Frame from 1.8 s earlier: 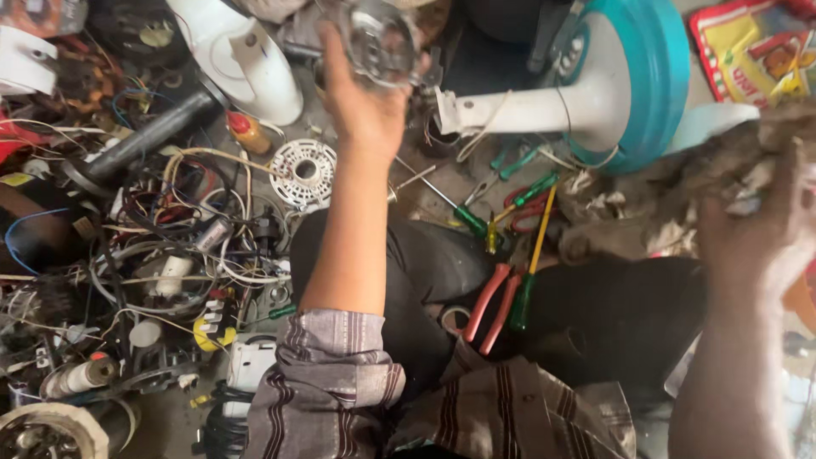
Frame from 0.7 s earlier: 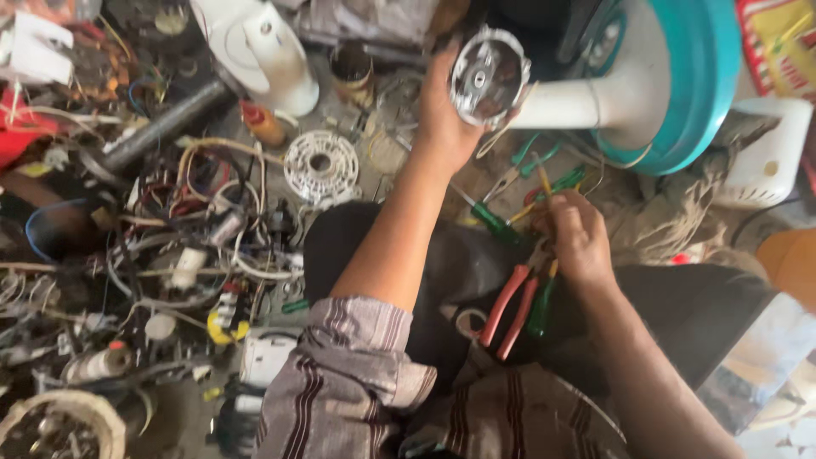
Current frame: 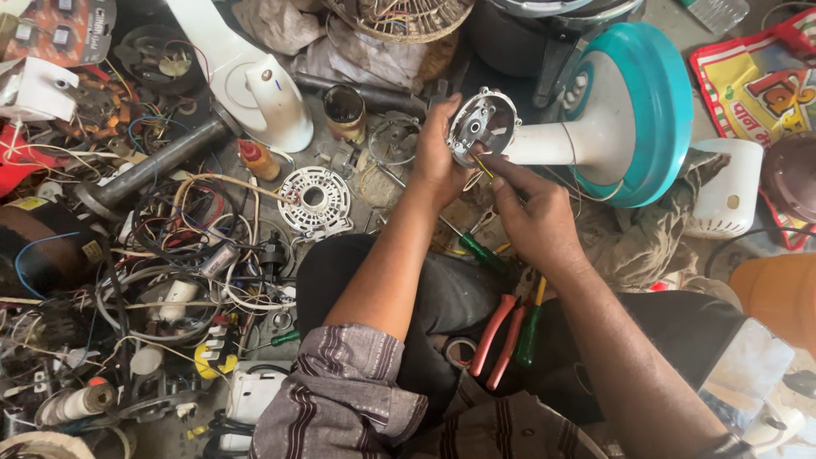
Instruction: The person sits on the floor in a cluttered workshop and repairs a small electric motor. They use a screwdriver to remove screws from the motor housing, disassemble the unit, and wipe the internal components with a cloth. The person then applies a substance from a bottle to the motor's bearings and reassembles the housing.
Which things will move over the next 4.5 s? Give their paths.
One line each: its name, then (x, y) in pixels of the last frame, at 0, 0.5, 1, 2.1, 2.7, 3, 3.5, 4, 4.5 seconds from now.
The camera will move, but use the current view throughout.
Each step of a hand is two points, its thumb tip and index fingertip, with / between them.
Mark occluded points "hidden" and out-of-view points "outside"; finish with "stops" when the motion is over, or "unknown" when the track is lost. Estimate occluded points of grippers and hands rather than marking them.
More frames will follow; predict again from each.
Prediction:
round metal motor end housing: (482, 128) (496, 129) (509, 135) (484, 140) (487, 138) (490, 141) (490, 141) (496, 142) (500, 146)
small yellow-handled screwdriver: (488, 173) (506, 187) (511, 193) (500, 167) (513, 159) (520, 154) (532, 146) (520, 142) (522, 146)
left hand: (452, 98)/(475, 102) (475, 109)/(502, 97) (493, 115)/(507, 119) (463, 117)/(487, 116) (469, 125)/(487, 116) (470, 118)/(495, 113) (464, 116)/(497, 114) (477, 119)/(506, 112) (479, 122)/(507, 117)
right hand: (497, 183)/(488, 155) (512, 172)/(487, 162) (513, 174)/(498, 166) (495, 178)/(495, 168) (494, 176)/(492, 188) (516, 195)/(509, 164) (523, 153)/(518, 137) (524, 149)/(514, 149) (526, 149)/(522, 164)

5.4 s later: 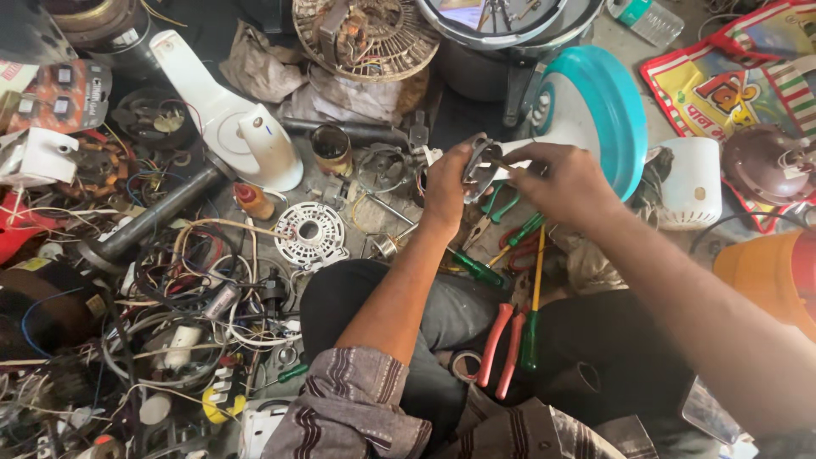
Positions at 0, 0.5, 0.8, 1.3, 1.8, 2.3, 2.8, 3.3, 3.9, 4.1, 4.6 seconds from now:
small yellow-handled screwdriver: (507, 167) (517, 168) hidden hidden hidden hidden hidden (548, 200) hidden hidden hidden
small metal bearing retainer plate: hidden hidden hidden hidden hidden hidden hidden hidden (487, 182) (490, 179) (533, 186)
left hand: (463, 148)/(486, 139) (461, 147)/(486, 138) (464, 144)/(492, 147) (463, 147)/(491, 152) (463, 147)/(488, 155) (463, 151)/(485, 161) (458, 148)/(489, 152) (450, 148)/(483, 147) (456, 149)/(489, 158) (457, 148)/(492, 154) (430, 148)/(471, 138)
right hand: (516, 173)/(511, 164) (513, 175)/(512, 152) (508, 172)/(517, 168) (496, 169)/(504, 161) (496, 166)/(503, 159) (500, 174)/(501, 158) (499, 169)/(501, 155) (545, 149)/(542, 148) (492, 187)/(482, 156) (505, 192)/(493, 161) (514, 191)/(541, 182)

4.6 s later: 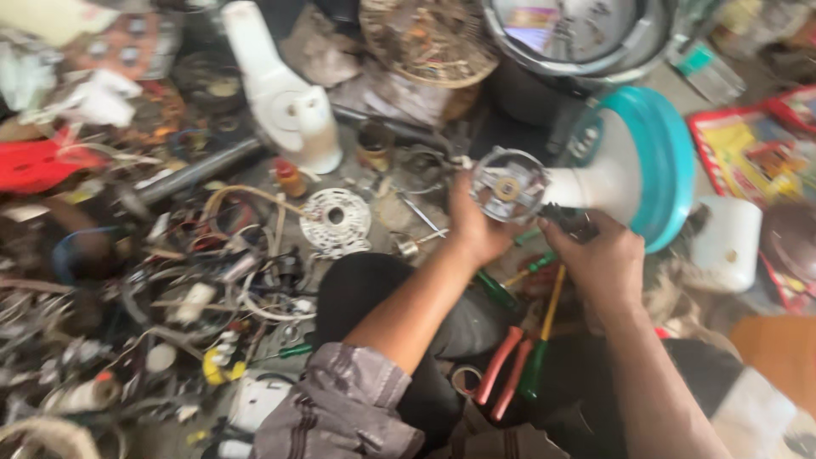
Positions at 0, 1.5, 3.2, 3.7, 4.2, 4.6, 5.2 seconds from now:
round metal motor end housing: (507, 186) (484, 154) (472, 165) (501, 185) (526, 202) (544, 205) (545, 208)
oil bottle with red nozzle: (289, 177) (289, 177) (633, 226) (677, 220) (707, 188) (632, 209) (628, 216)
left hand: (470, 165)/(513, 163) (440, 143)/(480, 130) (498, 184)/(480, 155) unknown
right hand: (549, 223)/(577, 219) (533, 251)/(542, 239) (664, 250)/(646, 222) (739, 246)/(692, 221) (767, 219)/(708, 183) (650, 211)/(666, 196) (629, 221)/(656, 206)

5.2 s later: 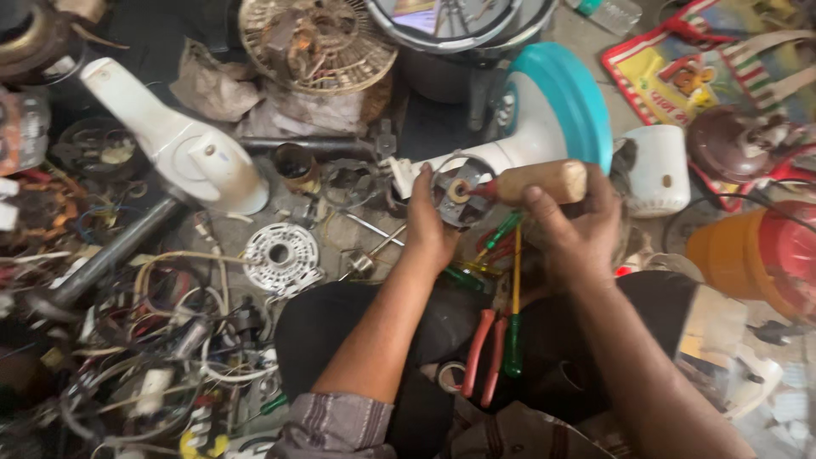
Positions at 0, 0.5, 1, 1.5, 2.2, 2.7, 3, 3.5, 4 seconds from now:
oil bottle with red nozzle: (533, 184) (556, 168) (534, 171) (528, 182) (532, 192) (538, 182) (530, 189) (543, 186) (537, 176)
left hand: (421, 169)/(451, 165) (442, 151)/(458, 143) (412, 164)/(424, 160) (436, 172)/(472, 169) stops
right hand: (530, 191)/(553, 169) (552, 181)/(577, 152) (523, 179)/(542, 159) (530, 186)/(548, 167) (530, 197)/(550, 176) (535, 189)/(558, 169) (526, 195)/(548, 174) (539, 190)/(563, 175) (533, 183)/(554, 162)

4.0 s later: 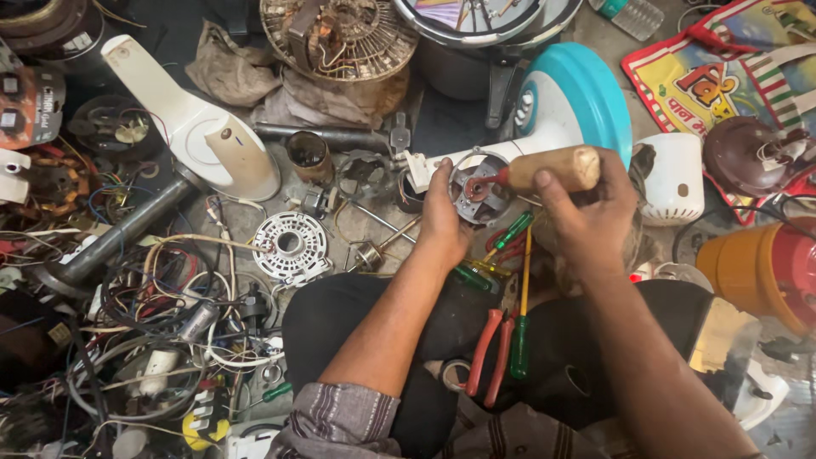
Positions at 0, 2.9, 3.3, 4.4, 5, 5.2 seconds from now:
round metal motor end housing: (481, 187) hidden (455, 171) (465, 186) stops
oil bottle with red nozzle: (546, 171) (566, 189) (556, 177) (535, 199) (542, 189) (539, 201)
right hand: (542, 177)/(564, 157) (618, 182)/(578, 182) (617, 181)/(584, 170) (525, 214)/(566, 172) (532, 201)/(574, 161) (529, 213)/(570, 171)

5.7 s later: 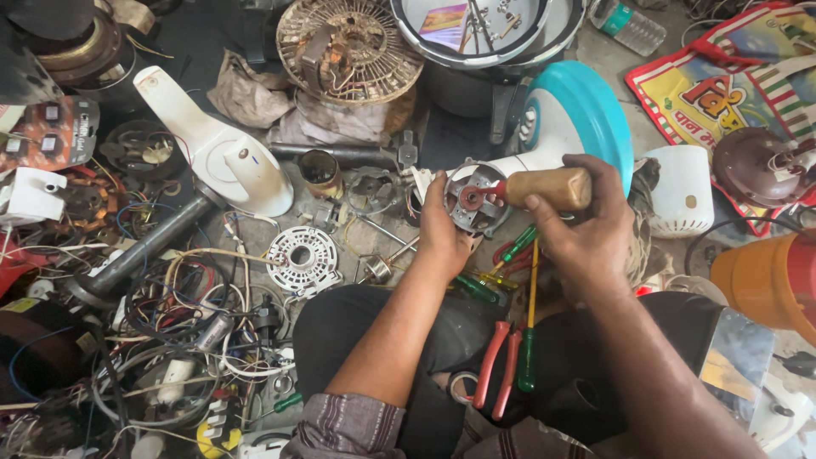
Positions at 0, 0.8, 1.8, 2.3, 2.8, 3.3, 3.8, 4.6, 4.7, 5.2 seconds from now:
round metal motor end housing: (477, 198) (477, 196) (388, 166) (419, 171) (422, 170) (456, 181) (452, 176) (486, 188) stops
oil bottle with red nozzle: (541, 189) (542, 197) (469, 230) (476, 222) (464, 230) hidden hidden hidden hidden hidden
small metal bearing retainer plate: hidden hidden hidden hidden hidden hidden (520, 205) (497, 189) (492, 190) (475, 196)
left hand: (439, 175)/(473, 174) (439, 174)/(472, 172) (340, 162)/(372, 143) (371, 166)/(404, 149) (377, 168)/(414, 150) (414, 169)/(448, 154) (413, 168)/(443, 152) (447, 171)/(480, 168) stops
right hand: (532, 202)/(569, 161) (533, 209)/(570, 168) (458, 247)/(472, 217) (458, 235)/(481, 215) (493, 220)/(493, 215) (492, 210)/(491, 204) (517, 207)/(524, 178) (489, 189)/(489, 172) stops

